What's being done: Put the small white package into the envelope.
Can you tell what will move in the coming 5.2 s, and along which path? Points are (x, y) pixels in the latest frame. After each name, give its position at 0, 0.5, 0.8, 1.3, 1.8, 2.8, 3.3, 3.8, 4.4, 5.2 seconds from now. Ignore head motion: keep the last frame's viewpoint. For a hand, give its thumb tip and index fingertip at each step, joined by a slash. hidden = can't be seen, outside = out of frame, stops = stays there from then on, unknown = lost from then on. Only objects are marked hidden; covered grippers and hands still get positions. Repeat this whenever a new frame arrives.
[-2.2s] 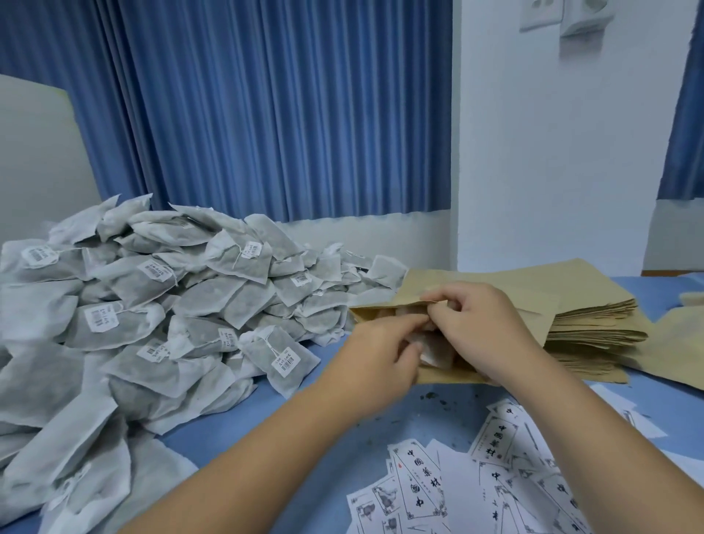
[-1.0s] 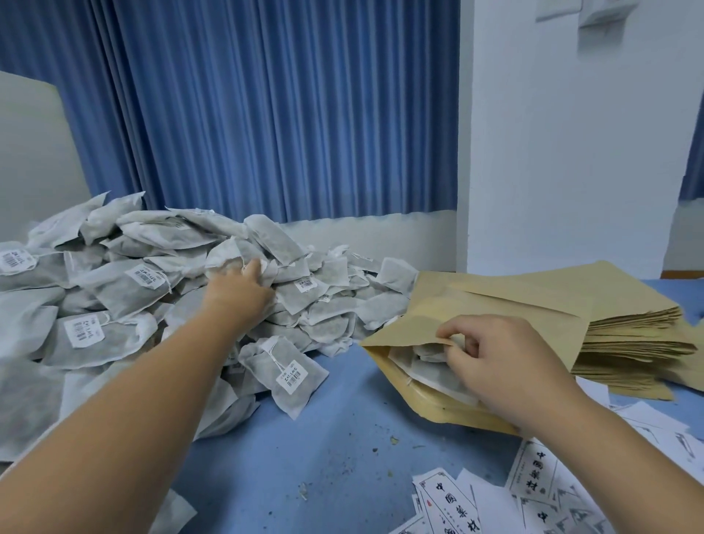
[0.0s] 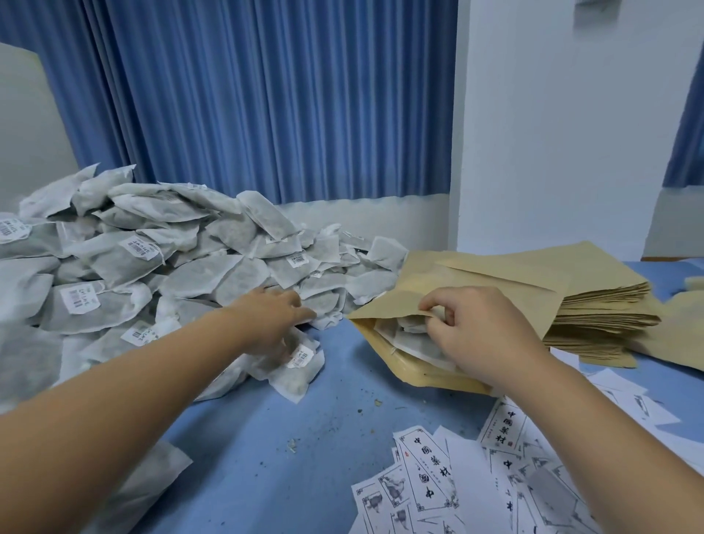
kraft paper envelope: (462, 310) (466, 306) (480, 301) (486, 294) (469, 271) (412, 304) (406, 310) (455, 303) (458, 302) (456, 296)
small white sachet: (414, 341) (419, 337) (435, 338) hidden hidden hidden hidden hidden hidden hidden
small white sachet: (264, 355) (270, 377) (392, 315) (448, 341) hidden hidden (412, 317) (450, 301) hidden hidden
small white sachet: (293, 363) (312, 373) (418, 344) (471, 366) hidden hidden (418, 344) (460, 329) hidden hidden
small white sachet: (181, 315) (181, 315) (181, 315) (181, 315) (181, 315) (181, 315) (212, 329) (252, 313) (455, 353) (515, 333)
left hand: (287, 353)/(319, 313) (293, 369)/(293, 350) (365, 340)/(366, 310) (410, 355)/(420, 351) (418, 383)/(432, 365) (423, 354)/(437, 352) (211, 343)/(206, 301) (253, 323)/(243, 298) (436, 355)/(427, 328) (479, 301)/(471, 304)
right hand: (430, 312)/(414, 306) (438, 306)/(421, 300) (443, 302)/(426, 296) (441, 299)/(427, 299) (436, 280)/(414, 274) (428, 282)/(404, 279) (443, 294)/(427, 291) (506, 260)/(479, 260) (465, 261)/(449, 254) (479, 263)/(458, 261)

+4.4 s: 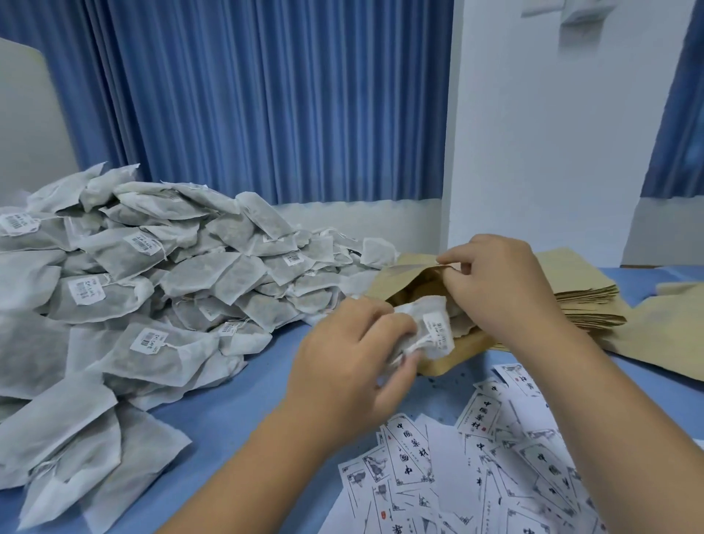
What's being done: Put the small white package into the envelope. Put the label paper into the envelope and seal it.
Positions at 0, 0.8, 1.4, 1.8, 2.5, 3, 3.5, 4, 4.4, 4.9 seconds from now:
kraft paper envelope: (440, 299) (438, 295) (442, 303) (484, 294) (487, 308) (491, 319) (488, 310) (494, 305) (495, 301) (499, 316)
small white sachet: (420, 330) (475, 324) (436, 314) (487, 300) (485, 311) (490, 318) (488, 315) (489, 311) (490, 308) (507, 311)
left hand: (416, 344)/(408, 321) (458, 299)/(452, 301) (432, 286)/(456, 286) (452, 283)/(474, 281) (457, 292)/(479, 289) (458, 295)/(484, 296) (465, 300)/(478, 282) (476, 295)/(490, 280) (470, 294)/(487, 277) (463, 287)/(490, 270)
right hand: (447, 262)/(433, 256) (460, 265)/(442, 263) (435, 305)/(433, 307) (479, 348)/(458, 311) (473, 374)/(453, 372) (454, 447)/(420, 393) (506, 359)/(494, 355) (474, 320)/(470, 313) (507, 359)/(484, 341) (524, 405)/(529, 344)

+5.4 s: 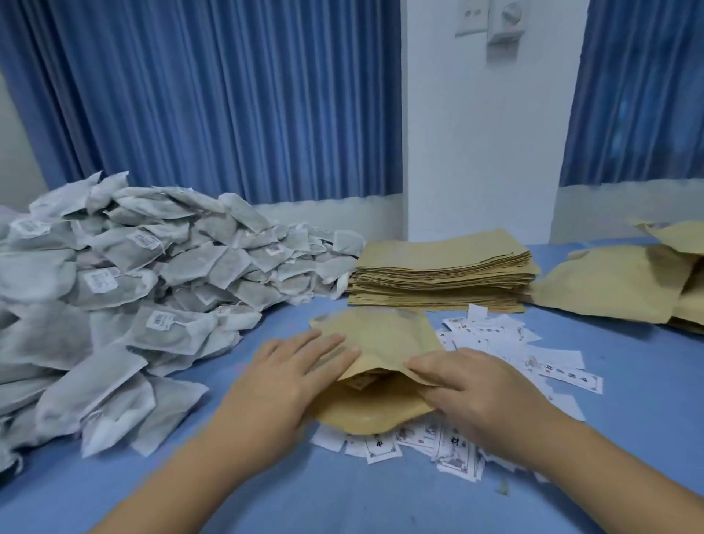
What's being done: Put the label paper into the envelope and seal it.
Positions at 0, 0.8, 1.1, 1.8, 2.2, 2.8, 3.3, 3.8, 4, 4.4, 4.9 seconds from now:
kraft paper envelope: (374, 358) (367, 363) (368, 352) (370, 362) (370, 360) (379, 353) (374, 350) (372, 352) (373, 349) (370, 340) (377, 346)
left hand: (291, 413)/(342, 358) (346, 450)/(375, 417) (321, 426)/(324, 407) (294, 404)/(290, 416) (313, 404)/(308, 415) (345, 424)/(342, 416) (378, 423)/(380, 411) (395, 411)/(388, 412) (383, 399)/(372, 405) (286, 345)/(290, 350) (339, 365)/(348, 348)
right hand: (421, 401)/(397, 386) (421, 420)/(398, 413) (426, 395)/(424, 404) (471, 406)/(454, 400) (445, 398)/(436, 402) (421, 387)/(426, 396) (431, 384)/(428, 399) (427, 395)/(430, 405) (454, 393)/(436, 391) (442, 371)/(443, 364) (466, 409)/(428, 383)

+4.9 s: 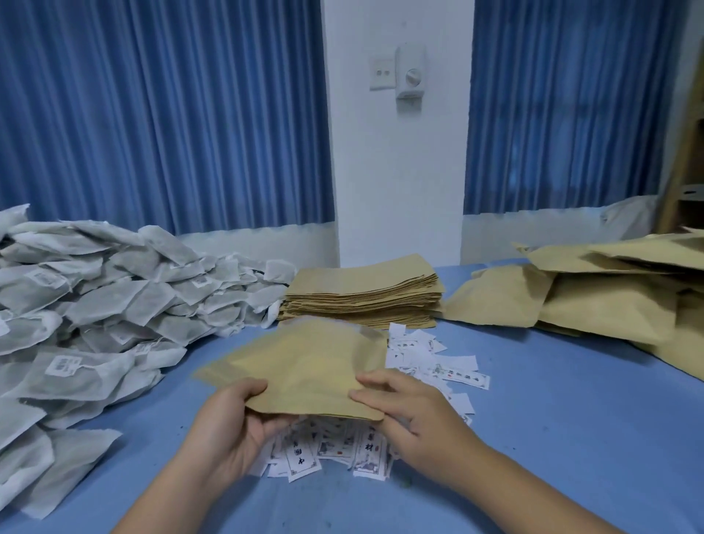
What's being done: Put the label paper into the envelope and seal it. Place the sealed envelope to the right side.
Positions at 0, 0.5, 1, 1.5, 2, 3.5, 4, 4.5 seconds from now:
kraft paper envelope: (308, 366) (437, 304) (622, 184) (610, 241) (586, 241) stops
kraft paper envelope: (361, 275) (361, 275) (361, 275) (361, 275) (361, 275) (325, 268) (276, 270) (298, 271)
left hand: (268, 385)/(277, 369) (414, 310)/(426, 319) (555, 217)/(544, 220) (502, 265)/(504, 261) (354, 288)/(359, 279) (349, 329)/(345, 316) unknown
right hand: (379, 412)/(347, 392) (502, 379)/(495, 345) (641, 222)/(635, 219) (622, 247)/(612, 238) (462, 279)/(452, 275) (310, 280)/(304, 282) (262, 313)/(276, 307) (306, 322)/(303, 317)

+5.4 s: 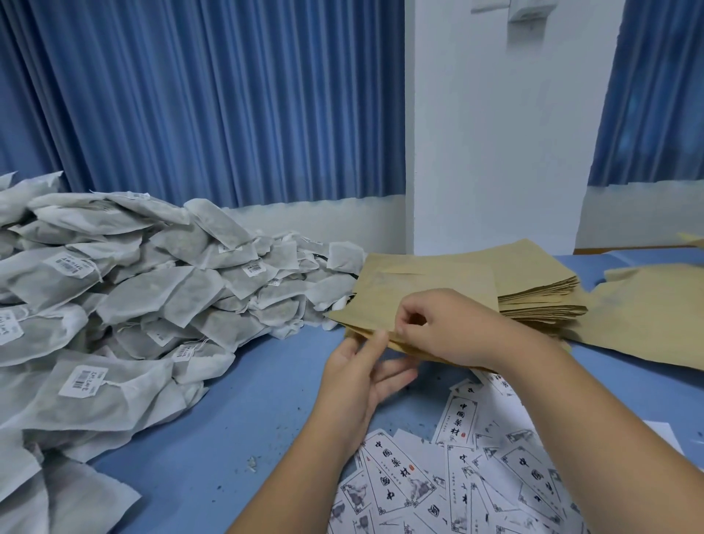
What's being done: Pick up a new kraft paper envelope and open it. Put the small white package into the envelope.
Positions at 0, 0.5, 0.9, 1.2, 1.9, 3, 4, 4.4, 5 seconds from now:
kraft paper envelope: (424, 303) (414, 306) (399, 298) (379, 307) (395, 316) (386, 324) (388, 319) (389, 318) (414, 313)
small white sachet: (93, 393) (93, 393) (93, 393) (93, 393) (93, 393) hidden (242, 448) (244, 441) (328, 358)
small white sachet: hidden hidden outside outside outside (161, 487) (257, 461) (275, 442) (363, 393)
left hand: (391, 330)/(392, 323) (389, 350)/(394, 339) (374, 348)/(382, 338) (350, 360)/(354, 349) (331, 367)/(326, 348) (118, 500)/(171, 455) (202, 464)/(256, 423) (218, 472)/(254, 419) (300, 412)/(338, 353)
right hand: (394, 327)/(400, 337) (383, 328)/(380, 331) (367, 322)/(370, 330) (352, 350)/(347, 335) (367, 326)/(355, 332) (360, 344)/(355, 349) (367, 339)/(356, 346) (371, 343)/(358, 341) (351, 334)/(337, 337)

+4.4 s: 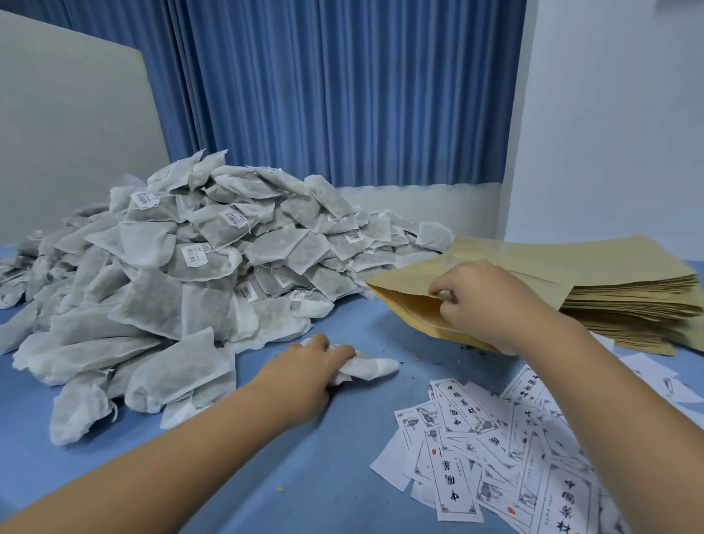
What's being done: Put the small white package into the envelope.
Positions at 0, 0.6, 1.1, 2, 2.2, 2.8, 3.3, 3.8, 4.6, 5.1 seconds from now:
kraft paper envelope: (473, 288) (500, 285) (493, 284) (500, 285) (469, 287) (469, 301) (468, 304) (473, 304) (482, 285) (475, 285)
small white sachet: (347, 358) (423, 299) (436, 321) (459, 313) (450, 316) (423, 322) (426, 328) (430, 326) hidden hidden
small white sachet: (365, 369) (446, 333) (462, 355) (459, 321) hidden hidden hidden hidden hidden hidden
pair of small white sachets: (181, 379) (181, 379) (181, 379) (181, 379) (181, 379) (181, 379) (161, 380) (332, 375) (449, 320) (404, 314)
left hand: (325, 377)/(351, 348) (394, 339)/(429, 299) (401, 360)/(432, 329) (445, 327)/(463, 295) (435, 317)/(442, 306) (303, 339)/(305, 324) (217, 383)/(221, 360) (318, 396)/(335, 341) (424, 354)/(411, 334) (451, 318)/(449, 300)
right hand: (456, 301)/(444, 300) (439, 290)/(426, 292) (459, 283)/(439, 277) (465, 274)/(441, 276) (443, 274)/(419, 280) (432, 299)/(412, 297) (439, 307)/(415, 308) (442, 301)/(417, 301) (452, 275)/(437, 278) (455, 270)/(445, 281)

